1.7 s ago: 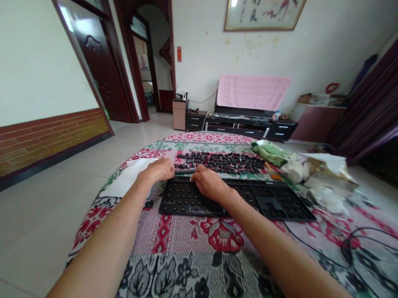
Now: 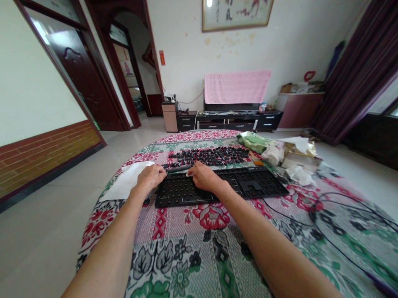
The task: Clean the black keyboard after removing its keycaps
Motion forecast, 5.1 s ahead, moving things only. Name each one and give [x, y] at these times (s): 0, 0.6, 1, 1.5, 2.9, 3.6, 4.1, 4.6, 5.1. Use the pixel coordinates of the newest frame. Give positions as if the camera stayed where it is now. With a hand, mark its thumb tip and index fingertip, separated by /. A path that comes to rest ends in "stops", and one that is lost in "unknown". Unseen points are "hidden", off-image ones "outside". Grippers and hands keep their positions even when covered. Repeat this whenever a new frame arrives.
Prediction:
small white cleaning wipe: [188, 174] [188, 174] [188, 174] [188, 175] [189, 174] [173, 175] [168, 174] [169, 177] [165, 176]
left hand: [165, 174]/[164, 176] [165, 174]/[164, 176] [165, 174]/[164, 176] [164, 174]/[162, 177] [162, 174]/[163, 177] [161, 175]/[165, 175] [160, 176]/[166, 175] [158, 176]/[165, 176] [156, 177]/[165, 175]
right hand: [195, 175]/[188, 175] [195, 176]/[189, 175] [195, 176]/[189, 175] [193, 178]/[189, 175] [195, 177]/[191, 176] [177, 175]/[173, 177] [173, 173]/[168, 174] [173, 175]/[168, 178] [168, 175]/[164, 177]

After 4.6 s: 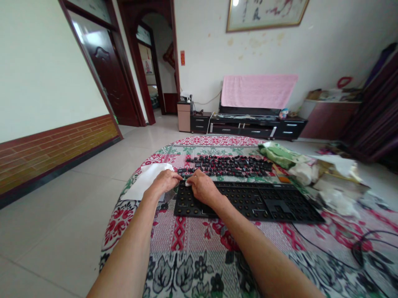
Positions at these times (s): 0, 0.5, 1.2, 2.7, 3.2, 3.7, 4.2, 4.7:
small white cleaning wipe: [188, 184] [183, 182] [182, 186] [252, 195] [215, 203] [239, 201] [179, 206] [186, 209]
right hand: [193, 183]/[187, 184] [187, 182]/[182, 183] [187, 185]/[182, 187] [262, 196]/[252, 195] [222, 205]/[214, 205] [246, 201]/[237, 202] [183, 208]/[183, 210] [192, 212]/[191, 215]

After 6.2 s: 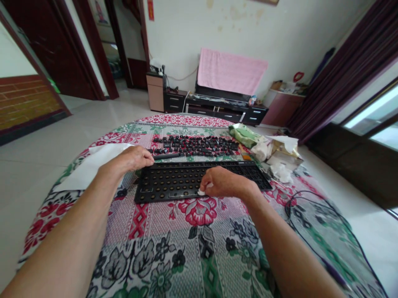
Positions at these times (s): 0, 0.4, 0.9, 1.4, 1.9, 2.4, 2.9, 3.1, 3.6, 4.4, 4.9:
small white cleaning wipe: [202, 191] [158, 192] [139, 198] [189, 191] [229, 185] [250, 184] [252, 166] [255, 162] [252, 170] [236, 164] [232, 169]
left hand: [151, 163]/[152, 164] [151, 164]/[153, 164] [151, 164]/[153, 165] [152, 163]/[152, 166] [155, 163]/[156, 164] [177, 167]/[179, 163] stops
right hand: [212, 190]/[203, 194] [169, 191]/[160, 193] [145, 200]/[141, 203] [197, 192]/[189, 197] [235, 184]/[227, 187] [256, 182]/[246, 182] [259, 167]/[253, 164] [262, 163]/[258, 160] [259, 172]/[253, 170] [242, 164]/[237, 162] [238, 171]/[231, 169]

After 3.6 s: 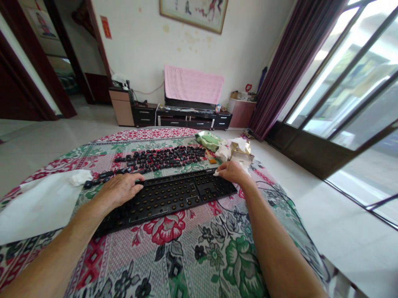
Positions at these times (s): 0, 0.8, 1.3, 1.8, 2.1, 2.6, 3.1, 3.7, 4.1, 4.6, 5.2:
small white cleaning wipe: [216, 173] [201, 170] [198, 176] [199, 177] [200, 178] [202, 178] [200, 177] [197, 176] stops
left hand: [142, 185]/[144, 182] [143, 182]/[144, 178] [143, 183]/[144, 178] [143, 182]/[145, 178] [142, 182]/[145, 179] [143, 182]/[145, 179] [143, 181]/[144, 177] [140, 181]/[142, 178] [141, 180]/[144, 176] [156, 178]/[157, 180] [157, 177]/[156, 180]
right hand: [221, 173]/[217, 173] [206, 169]/[202, 168] [203, 177]/[197, 176] [204, 177]/[199, 177] [207, 178]/[199, 180] [209, 179]/[201, 181] [207, 177]/[201, 177] [204, 177]/[197, 177] stops

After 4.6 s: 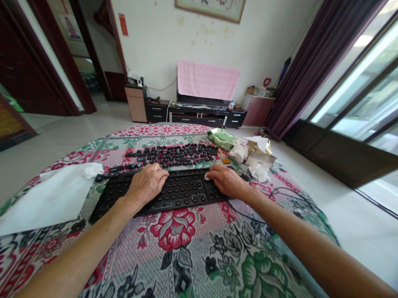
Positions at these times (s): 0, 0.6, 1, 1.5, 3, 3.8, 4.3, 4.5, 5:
small white cleaning wipe: [207, 176] [208, 178] [227, 166] [210, 175] [207, 175] [203, 178] [215, 172] [214, 177] [220, 176]
right hand: [214, 177]/[207, 180] [215, 179]/[207, 180] [229, 166]/[222, 165] [214, 174]/[208, 171] [213, 175]/[207, 173] [209, 179]/[203, 179] [221, 172]/[216, 171] [220, 179]/[213, 179] [226, 177]/[220, 176]

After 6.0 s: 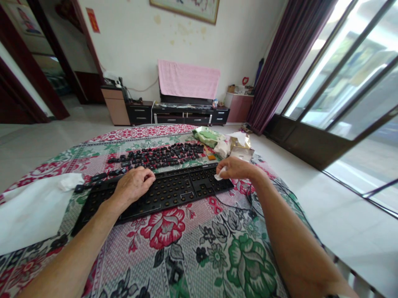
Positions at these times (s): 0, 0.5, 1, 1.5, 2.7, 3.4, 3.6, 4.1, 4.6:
small white cleaning wipe: [219, 175] [222, 178] [221, 183] [223, 184] [191, 190] [172, 191] [161, 203] [161, 204] [146, 202]
left hand: [153, 178]/[152, 181] [152, 178]/[152, 181] [152, 178]/[151, 181] [152, 178]/[152, 180] [153, 178]/[153, 180] [151, 178]/[152, 180] [144, 178]/[147, 177] [122, 183]/[120, 184] [123, 183]/[120, 186]
right hand: [222, 176]/[219, 177] [227, 179]/[223, 181] [227, 185]/[222, 187] [228, 185]/[224, 186] [197, 188]/[190, 191] [177, 189]/[172, 190] [165, 203]/[158, 205] [169, 202]/[163, 207] [153, 200]/[145, 202]

